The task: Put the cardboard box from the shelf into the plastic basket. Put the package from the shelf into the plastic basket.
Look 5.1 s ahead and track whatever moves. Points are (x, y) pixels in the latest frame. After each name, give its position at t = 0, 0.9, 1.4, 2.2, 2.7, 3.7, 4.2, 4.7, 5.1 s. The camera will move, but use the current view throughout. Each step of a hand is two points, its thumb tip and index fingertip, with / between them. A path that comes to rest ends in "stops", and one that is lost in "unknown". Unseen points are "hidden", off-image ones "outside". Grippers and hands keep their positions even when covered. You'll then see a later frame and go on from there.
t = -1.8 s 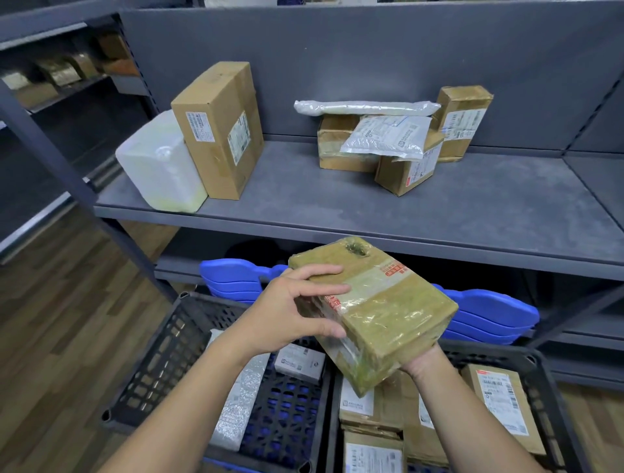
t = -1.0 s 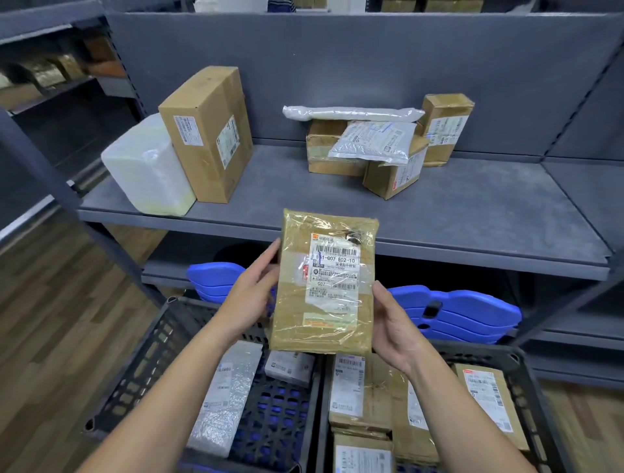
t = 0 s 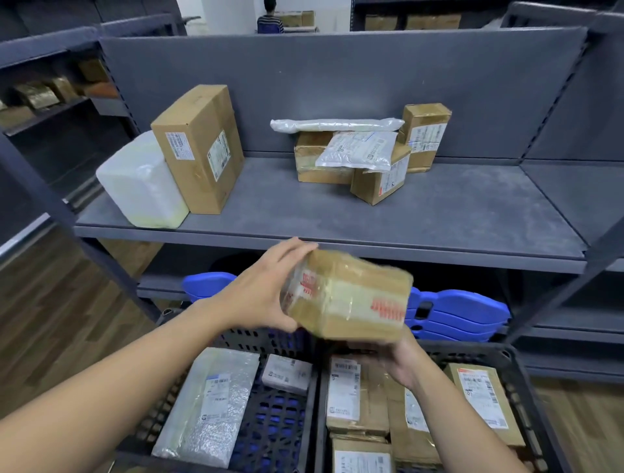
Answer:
yellowish tape-wrapped cardboard box: (348, 296) (341, 300) (336, 301) (407, 324) (437, 376) (419, 396) (421, 399) (418, 382) (418, 382)
left hand: (300, 319)/(315, 245) (278, 311)/(316, 242) (326, 306)/(319, 251) (391, 346)/(379, 302) (442, 440)/(409, 345) (431, 444)/(403, 384) (412, 401)/(401, 374) (394, 353)/(369, 327) (355, 265)/(349, 267)
right hand: (372, 314)/(356, 316) (383, 283)/(354, 298) (371, 303)/(350, 307) (440, 343)/(434, 301) (466, 374)/(458, 359) (419, 400)/(425, 377) (422, 400)/(426, 390) (416, 348)/(417, 329) (392, 278)/(393, 272)

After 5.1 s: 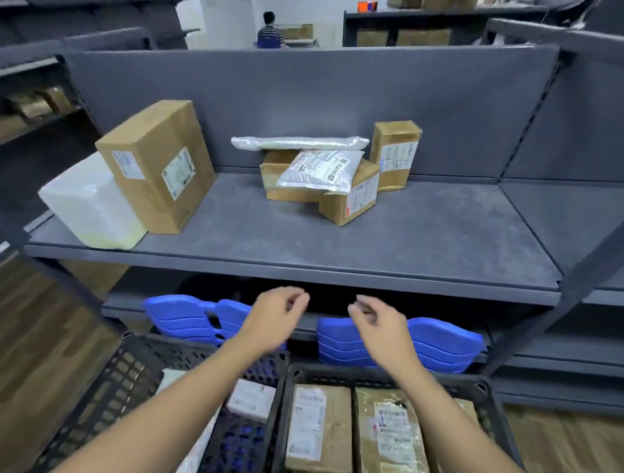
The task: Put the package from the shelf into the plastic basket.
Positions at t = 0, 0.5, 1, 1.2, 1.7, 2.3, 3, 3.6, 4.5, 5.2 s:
small white padded mailer: (321, 170) (324, 170) (298, 232) (294, 245) (284, 274) (256, 307) (238, 315) (273, 282) (269, 278) (271, 294)
left hand: (310, 294)/(307, 295) (321, 156)/(321, 168) (291, 217)/(295, 213) (287, 235)/(291, 224) (262, 264)/(270, 259) (231, 296)/(240, 291) (220, 298)/(232, 294) (231, 286)/(244, 286) (233, 283)/(241, 281) (221, 261)/(240, 281)
right hand: (349, 308)/(354, 300) (334, 235)/(335, 233) (340, 211)/(330, 222) (309, 238)/(307, 237) (303, 271)/(301, 268) (276, 305)/(276, 299) (273, 325)/(246, 307) (277, 296)/(280, 285) (305, 294)/(299, 291) (284, 306)/(284, 282)

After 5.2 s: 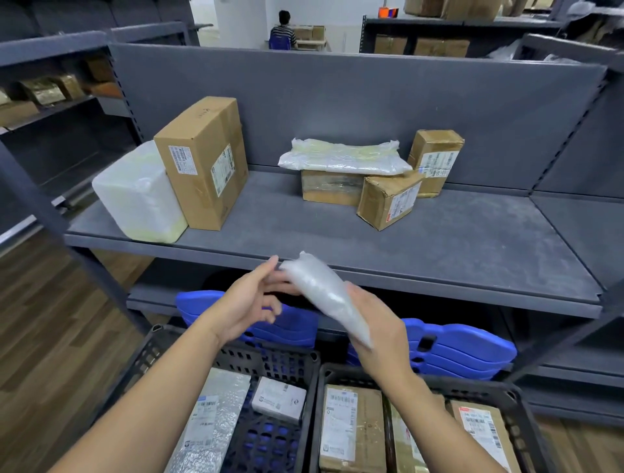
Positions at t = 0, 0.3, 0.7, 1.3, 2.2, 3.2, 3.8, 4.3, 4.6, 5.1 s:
small white padded mailer: (327, 295) (332, 289) (324, 293) (314, 295) (329, 324) (314, 321) (288, 335) (258, 366) (265, 378) (276, 395)
left hand: (281, 260)/(297, 281) (298, 275)/(304, 276) (306, 284)/(310, 292) (295, 290)/(303, 288) (282, 279)/(312, 304) (295, 306)/(302, 295) (276, 311)/(262, 283) (239, 370)/(238, 362) (251, 380)/(248, 360) (262, 395)/(259, 370)
right hand: (344, 308)/(345, 285) (336, 298)/(331, 288) (331, 302)/(327, 294) (338, 315)/(334, 307) (356, 323)/(347, 301) (351, 321)/(337, 301) (320, 349)/(313, 320) (253, 384)/(271, 352) (261, 405)/(269, 378) (275, 416)/(287, 385)

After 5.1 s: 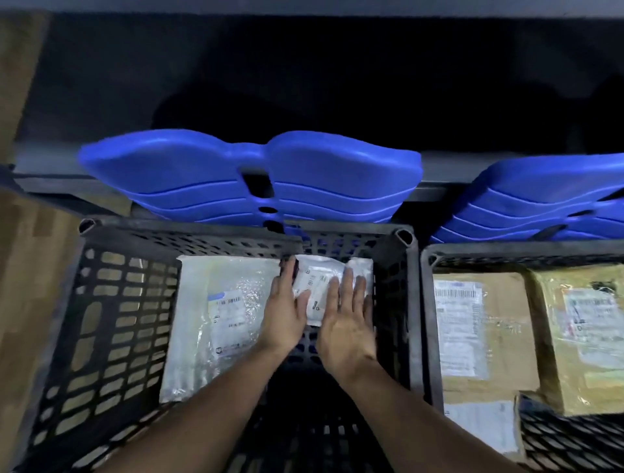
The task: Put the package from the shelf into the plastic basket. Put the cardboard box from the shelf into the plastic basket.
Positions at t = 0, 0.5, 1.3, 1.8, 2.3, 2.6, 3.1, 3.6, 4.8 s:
left hand: (308, 289)/(293, 256) (316, 310)/(326, 269) (312, 316)/(327, 271) (305, 292)/(280, 294) (409, 322)/(338, 221) (461, 232)/(385, 187) outside outside unknown
right hand: (335, 315)/(344, 273) (316, 319)/(337, 272) (332, 332)/(332, 283) (345, 314)/(367, 300) (436, 299)/(437, 221) (557, 223)/(551, 149) unknown

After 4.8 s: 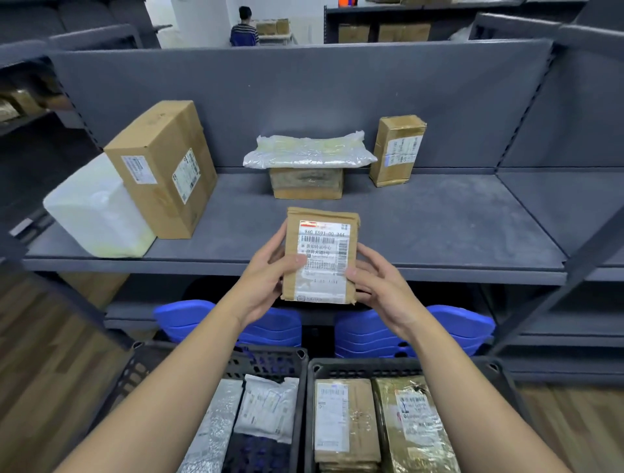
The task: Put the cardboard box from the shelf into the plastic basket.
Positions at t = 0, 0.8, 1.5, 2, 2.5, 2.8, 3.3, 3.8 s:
small cardboard box with red-marked label: (321, 256) (360, 260) (371, 262) (358, 261) (350, 280) (351, 285) (338, 277) (338, 273)
left hand: (306, 261)/(298, 227) (278, 251)/(288, 246) (296, 253)/(305, 246) (297, 247)/(323, 260) (292, 252)/(320, 263) (312, 265)/(307, 282) (307, 253)/(322, 287) (306, 259)/(321, 287)
right hand: (341, 269)/(348, 244) (352, 281)/(314, 276) (385, 278)/(332, 278) (350, 311)/(398, 274) (379, 316)/(384, 292) (351, 317)/(387, 268) (354, 292)/(363, 279) (373, 275)/(354, 290)

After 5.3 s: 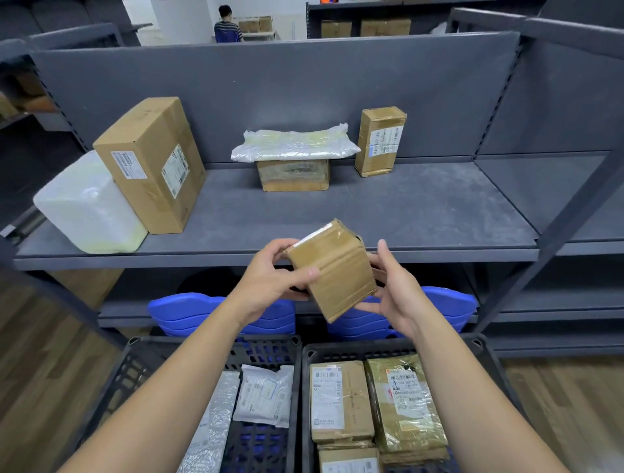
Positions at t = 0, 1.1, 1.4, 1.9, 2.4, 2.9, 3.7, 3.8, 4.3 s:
small cardboard box with red-marked label: (331, 270) (345, 275) (353, 276) (346, 275) (355, 297) (372, 321) (361, 415) (360, 437) outside
left hand: (319, 271)/(306, 248) (327, 297)/(326, 234) (331, 303)/(338, 238) (334, 287)/(308, 247) (349, 314)/(322, 290) (342, 322)/(336, 302) (352, 432)/(327, 383) (350, 451)/(330, 403) outside/(334, 440)
right hand: (378, 242)/(351, 254) (363, 300)/(372, 245) (375, 306)/(378, 250) (378, 284)/(366, 264) (378, 327)/(372, 289) (396, 319)/(392, 288) (374, 396)/(377, 388) (371, 417)/(374, 415) (371, 457)/(369, 455)

